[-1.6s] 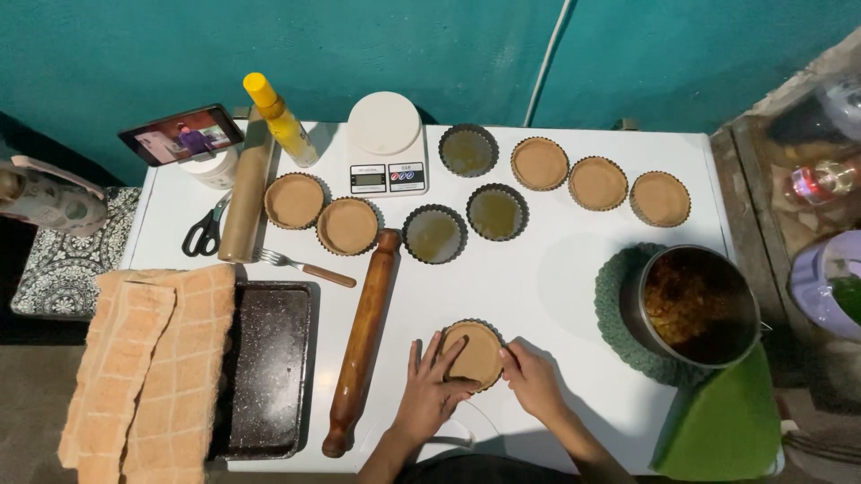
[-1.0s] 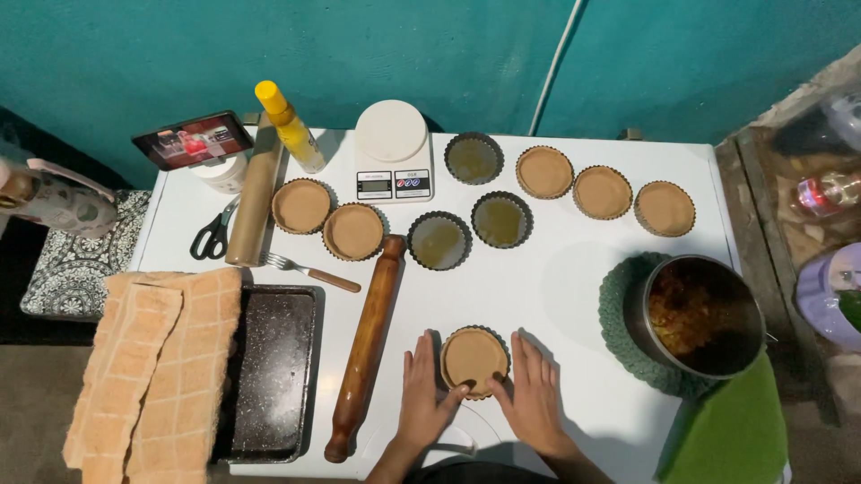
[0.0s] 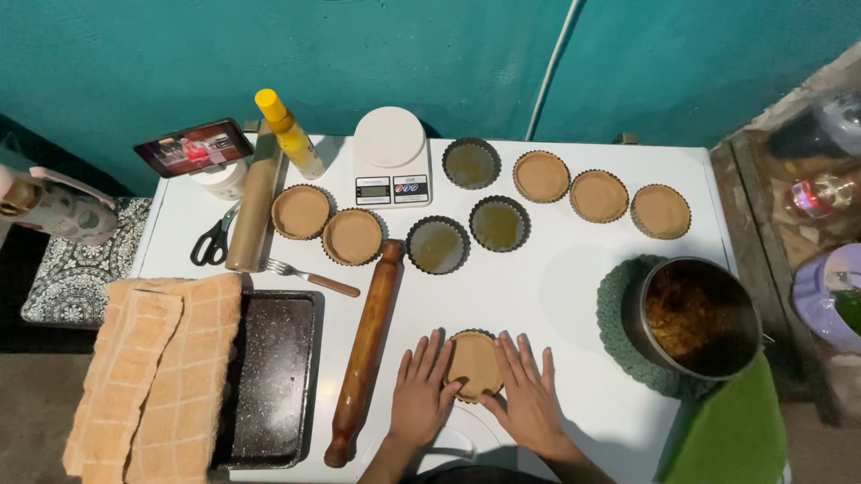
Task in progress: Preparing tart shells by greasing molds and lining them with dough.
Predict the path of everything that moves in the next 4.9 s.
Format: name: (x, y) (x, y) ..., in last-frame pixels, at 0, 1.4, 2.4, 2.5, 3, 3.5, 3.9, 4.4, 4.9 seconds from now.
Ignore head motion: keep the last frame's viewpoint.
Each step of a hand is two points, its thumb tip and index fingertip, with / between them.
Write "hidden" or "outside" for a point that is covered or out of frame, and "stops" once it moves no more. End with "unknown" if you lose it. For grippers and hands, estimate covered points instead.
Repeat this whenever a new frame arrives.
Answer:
dough-lined fluted tart mold: (474, 366) (592, 250) stops
peach checked towel: (155, 378) (155, 378) (148, 380) (156, 388) (164, 379) (146, 375) (184, 387) stops
wooden rolling pin: (366, 352) (366, 352) (366, 352) (366, 352) (366, 352) (366, 352) (366, 352) (411, 364) (433, 368)
piece of brown dough: hidden hidden (228, 355) (228, 355) (238, 372) (297, 364) (480, 373) (498, 371) (498, 362)
left hand: (460, 379)/(446, 338) (421, 377)/(397, 347) (188, 356)/(176, 360) (171, 372)/(183, 375) (190, 394)/(197, 393) (236, 381)/(234, 366) (379, 394)/(358, 370) (405, 402)/(374, 383) (414, 405)/(384, 380)
right hand: (480, 397)/(503, 340) (514, 327)/(546, 287) (396, 372)/(396, 368) (360, 364)/(360, 363) (244, 387)/(239, 346) (293, 378)/(306, 345) (478, 377)/(485, 354) (495, 416)/(503, 374) (482, 410)/(488, 364)

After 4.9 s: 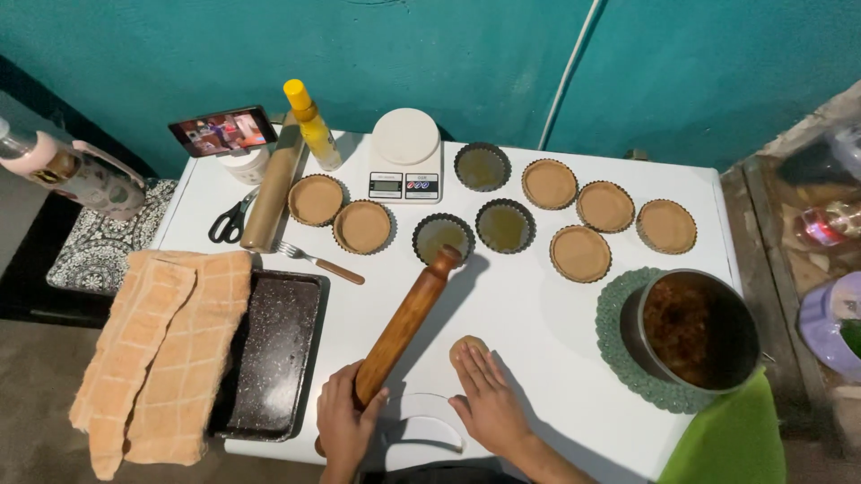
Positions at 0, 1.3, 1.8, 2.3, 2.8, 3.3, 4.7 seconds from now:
wooden rolling pin: (394, 343) (444, 353) (444, 336) (440, 381) (356, 358) (366, 342) (458, 327)
piece of brown dough: (468, 354) (463, 347) (462, 346) (464, 349) (463, 356) (462, 352) (470, 330)
left hand: (383, 391)/(356, 363) (407, 353)/(398, 342) (411, 322)/(397, 293) (406, 406)/(402, 369) (351, 416)/(318, 398) (355, 398)/(325, 379) (415, 318)/(409, 289)
right hand: (451, 402)/(460, 356) (490, 371)/(511, 328) (492, 342)/(512, 302) (506, 383)/(515, 353) (462, 329)/(464, 304) (483, 351)/(485, 346) (507, 347)/(531, 310)

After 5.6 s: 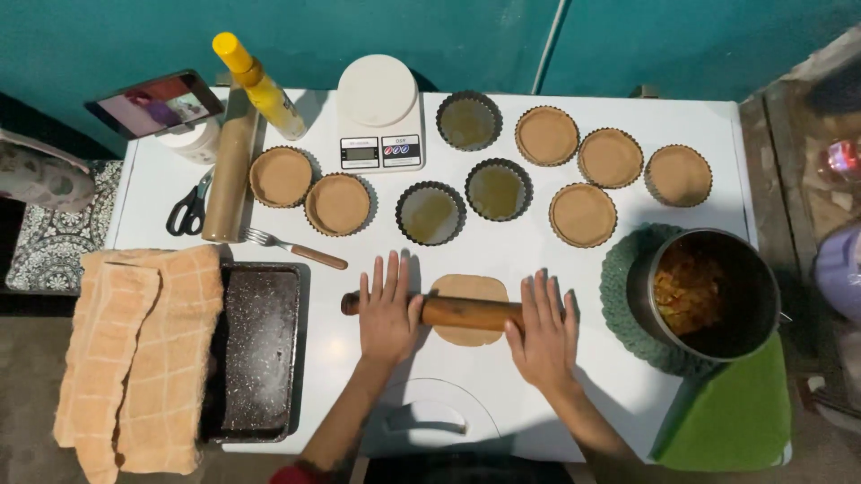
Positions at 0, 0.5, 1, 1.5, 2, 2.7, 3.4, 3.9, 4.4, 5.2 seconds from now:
wooden rolling pin: (457, 313) (459, 325) (463, 293) (444, 360) (359, 356) (345, 351) stops
piece of brown dough: (470, 309) (471, 317) (466, 321) (463, 316) (464, 313) (460, 319) (467, 335) (490, 345) (491, 333) (514, 337)
dark fluted tart mold: (430, 214) (430, 214) (430, 214) (430, 214) (430, 214) (430, 214) (430, 214) (430, 214) (430, 214) (469, 314)
left hand: (420, 296)/(401, 259) (428, 313)/(406, 273) (431, 243)/(407, 204) (417, 381)/(400, 343) (368, 402)/(338, 393) (440, 322)/(439, 285) (463, 330)/(465, 325) (472, 333)/(481, 326) (443, 290)/(424, 283) (443, 322)/(434, 281)
right hand: (508, 322)/(528, 281) (503, 345)/(531, 300) (512, 260)/(533, 220) (523, 343)/(540, 311) (483, 286)/(488, 270) (476, 298)/(479, 287) (488, 331)/(489, 324) (516, 357)/(495, 332) (511, 327)/(505, 316) (535, 342)/(531, 327)

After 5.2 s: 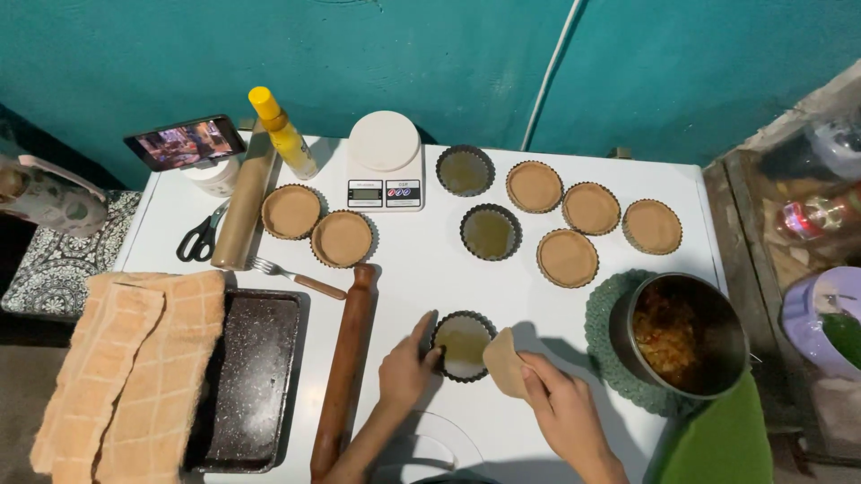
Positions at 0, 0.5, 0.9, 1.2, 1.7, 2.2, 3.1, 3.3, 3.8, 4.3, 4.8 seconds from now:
piece of brown dough: (507, 364) (474, 387) (466, 403) (463, 361) (465, 345) stops
left hand: (438, 355)/(430, 315) (461, 382)/(466, 375) (451, 396)/(440, 361) (449, 373)/(450, 333) (443, 358)/(445, 316) (441, 356)/(449, 316) (443, 354)/(454, 321) (442, 342)/(449, 327) (451, 361)/(425, 348) (456, 387)/(452, 359) (452, 380)/(462, 365)
right hand: (526, 372)/(523, 358) (504, 382)/(499, 369) (499, 393)/(491, 379) (492, 368)/(487, 345) (490, 353)/(489, 328) (488, 352)/(490, 322) (487, 345)/(497, 327) (490, 345)/(499, 336) (485, 349)/(495, 338) (495, 352)/(503, 344) (480, 381)/(478, 375)

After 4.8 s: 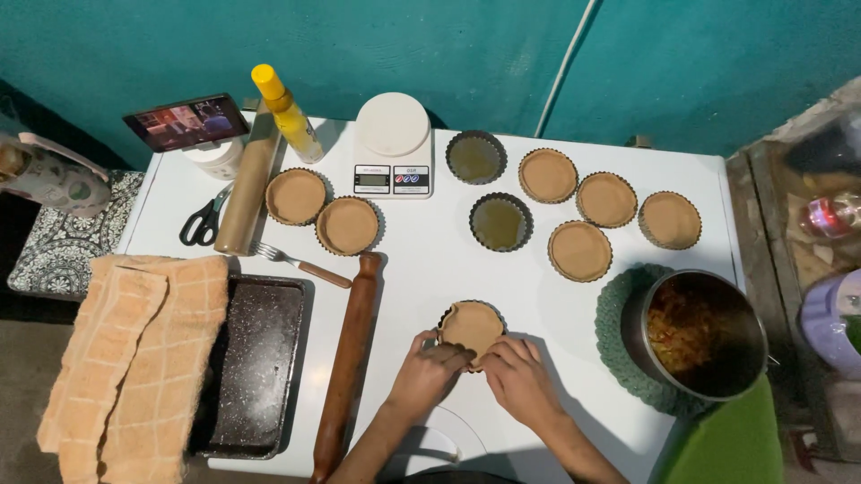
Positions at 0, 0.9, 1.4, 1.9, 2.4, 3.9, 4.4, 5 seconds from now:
right hand: (487, 370)/(485, 363) (477, 379)/(475, 367) (471, 380)/(470, 367) stops

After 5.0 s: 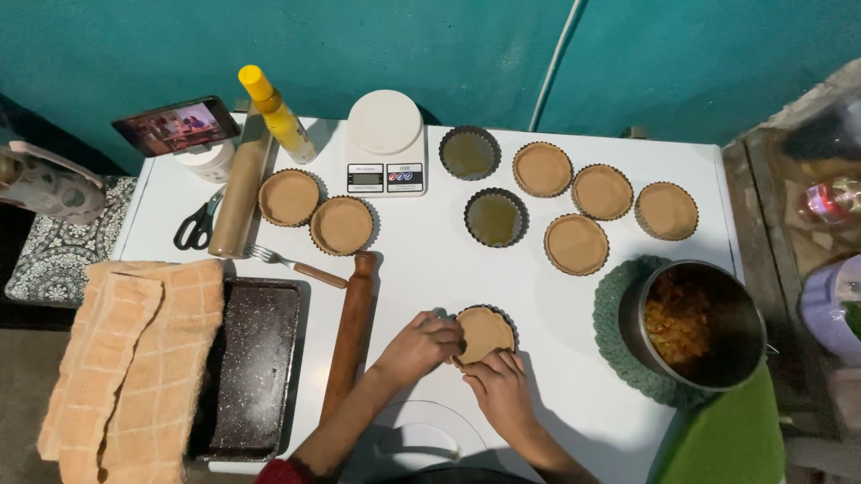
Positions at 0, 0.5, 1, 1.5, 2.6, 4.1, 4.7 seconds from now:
piece of brown dough: (483, 337) (488, 341) (488, 341) (488, 342) (485, 340) (455, 356) (455, 358)
dark fluted tart mold: (483, 339) (488, 342) (488, 343) (488, 344) (485, 341) (455, 356) (455, 358)
left hand: (447, 357)/(455, 351) (452, 361)/(464, 351) (454, 369)/(461, 359) (450, 362)/(461, 359) (451, 367)/(463, 361) (447, 331)/(425, 327) (451, 327)/(445, 313)
right hand: (466, 379)/(468, 370) (464, 378)/(467, 369) (467, 371)/(468, 364) (466, 377)/(469, 365) (466, 381)/(471, 369) (476, 377)/(489, 377) (480, 356)/(491, 365)

